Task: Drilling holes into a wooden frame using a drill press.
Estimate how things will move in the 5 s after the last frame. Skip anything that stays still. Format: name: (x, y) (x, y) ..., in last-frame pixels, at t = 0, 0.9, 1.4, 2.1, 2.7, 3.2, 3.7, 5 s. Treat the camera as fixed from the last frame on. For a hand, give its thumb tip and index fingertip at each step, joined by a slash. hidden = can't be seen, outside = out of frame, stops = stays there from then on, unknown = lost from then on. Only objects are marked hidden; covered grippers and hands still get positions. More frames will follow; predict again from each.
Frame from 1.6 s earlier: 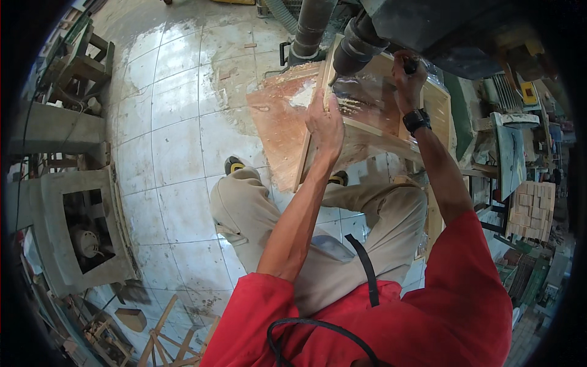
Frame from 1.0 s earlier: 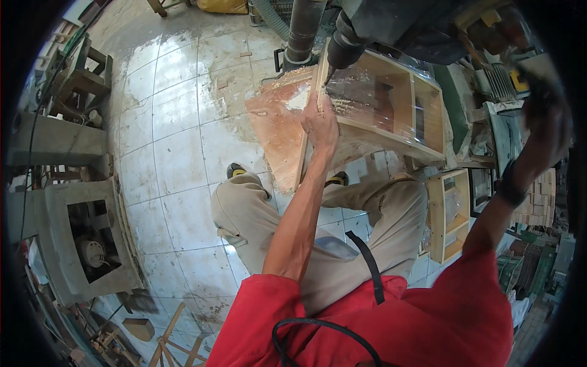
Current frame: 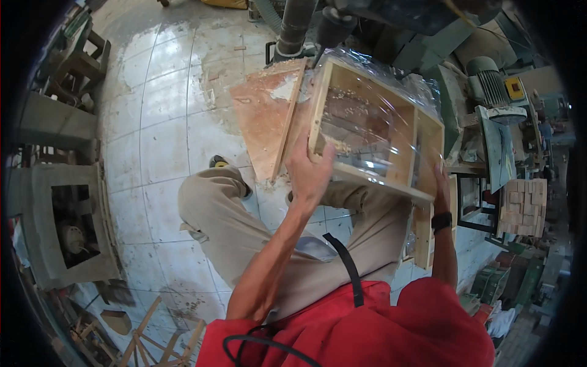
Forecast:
plastic-wrapped wooden frame: (378, 128) (402, 193) (398, 191) (392, 240) (394, 236) (395, 205) (382, 139) (406, 175)
left hand: (329, 143)/(311, 124) (344, 201)/(339, 191) (355, 207)/(342, 189) (359, 240)/(330, 207) (360, 278)/(339, 236) (371, 221)/(330, 179) (344, 138)/(319, 119) (386, 102)/(391, 107)
right hand: (437, 165)/(433, 159) (454, 237)/(452, 228) (452, 238)/(450, 232) (456, 253)/(444, 251) (450, 252)/(442, 249) (459, 239)/(450, 237) (452, 174)/(440, 172) (445, 236)/(448, 226)

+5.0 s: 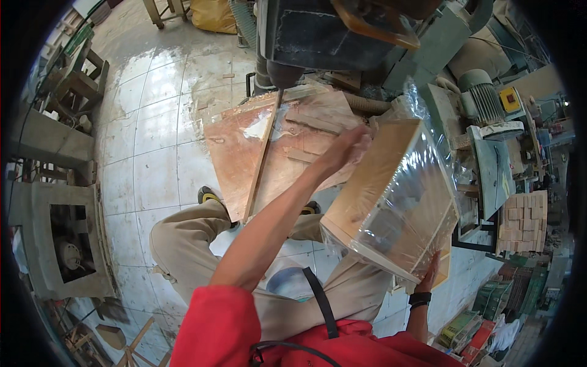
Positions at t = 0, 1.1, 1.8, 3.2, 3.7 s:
plastic-wrapped wooden frame: (393, 200) (341, 154) (336, 153) (338, 152) (333, 153)
left hand: (362, 130)/(370, 132) (272, 158)/(264, 158) (260, 157)/(257, 158) (276, 134)/(267, 119) (269, 130)/(265, 126)
right hand: (434, 263)/(438, 250) (413, 171)/(405, 174) (408, 173)/(405, 171) (417, 174)/(406, 171) unknown

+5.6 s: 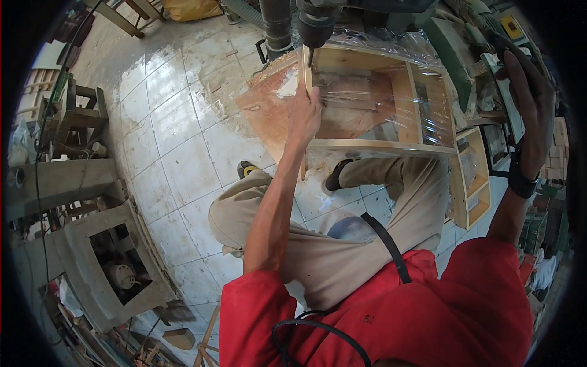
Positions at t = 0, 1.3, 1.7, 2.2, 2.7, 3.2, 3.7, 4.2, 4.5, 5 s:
drill press feed lever with black grip: (507, 55) (486, 67) (477, 68) (476, 70) (469, 69) (478, 71) (459, 70) (503, 62) (468, 72) (454, 71)
left hand: (316, 89)/(308, 80) (315, 90)/(308, 85) (315, 90)/(309, 88) (315, 91)/(307, 87) (315, 90)/(307, 86) (316, 90)/(307, 89) (315, 90)/(306, 88) (316, 89)/(308, 91) stops
right hand: (510, 61)/(503, 39) (476, 64)/(473, 49) (465, 67)/(466, 52) (465, 67)/(464, 55) (460, 67)/(460, 55) (468, 68)/(467, 55) (448, 68)/(452, 57) (499, 68)/(494, 48) (458, 70)/(455, 57) (442, 69)/(445, 57)

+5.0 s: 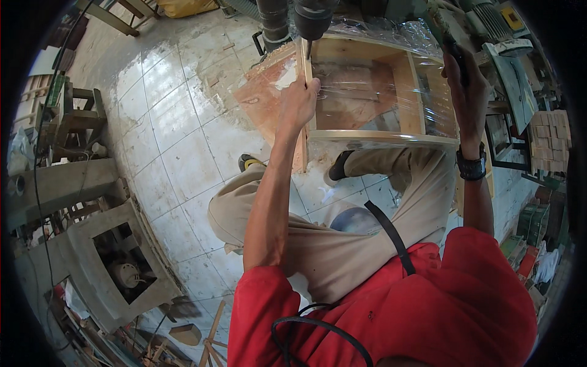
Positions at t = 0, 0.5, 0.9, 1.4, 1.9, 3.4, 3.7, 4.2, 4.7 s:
drill press feed lever with black grip: (458, 61) (456, 63) (486, 62) (458, 65) (453, 61) (441, 57) (436, 58) (438, 58) (430, 54)
left hand: (316, 80)/(308, 84) (316, 80)/(308, 83) (315, 80)/(307, 85) (315, 81)/(308, 84) (315, 80)/(309, 84) (316, 81)/(307, 84) (316, 81)/(308, 84) (314, 81)/(299, 66) (316, 80)/(303, 68)
right hand: (446, 59)/(448, 46) (447, 59)/(447, 47) (476, 60)/(474, 45) (447, 59)/(449, 46) (442, 58)/(446, 46) (433, 54)/(436, 47) (429, 54)/(432, 47) (428, 53)/(432, 47) (421, 51)/(425, 46)

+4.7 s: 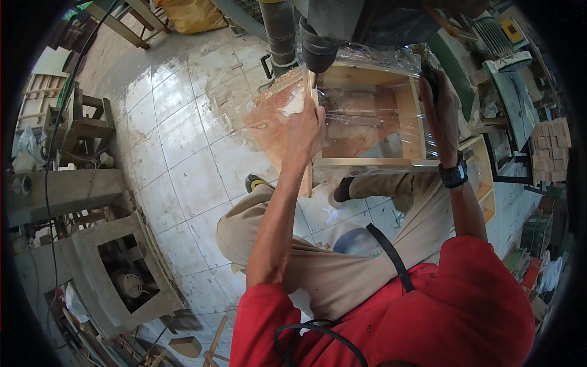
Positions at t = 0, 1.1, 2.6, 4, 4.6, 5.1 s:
plastic-wrapped wooden frame: (382, 116) (379, 114) (386, 117) (387, 117) (400, 114) (389, 116)
drill press feed lever with black grip: (430, 81) (402, 65) (385, 51) (385, 51) hidden hidden
left hand: (322, 108)/(309, 95) (322, 109)/(309, 105) (323, 106)/(315, 100) (323, 107)/(313, 102) (339, 101)/(328, 99) (328, 105)/(317, 110)
right hand: (422, 79)/(426, 72) (393, 64)/(396, 61) (373, 50)/(383, 44) (376, 51)/(385, 43) (474, 71)/(467, 56) (453, 118)/(441, 125)

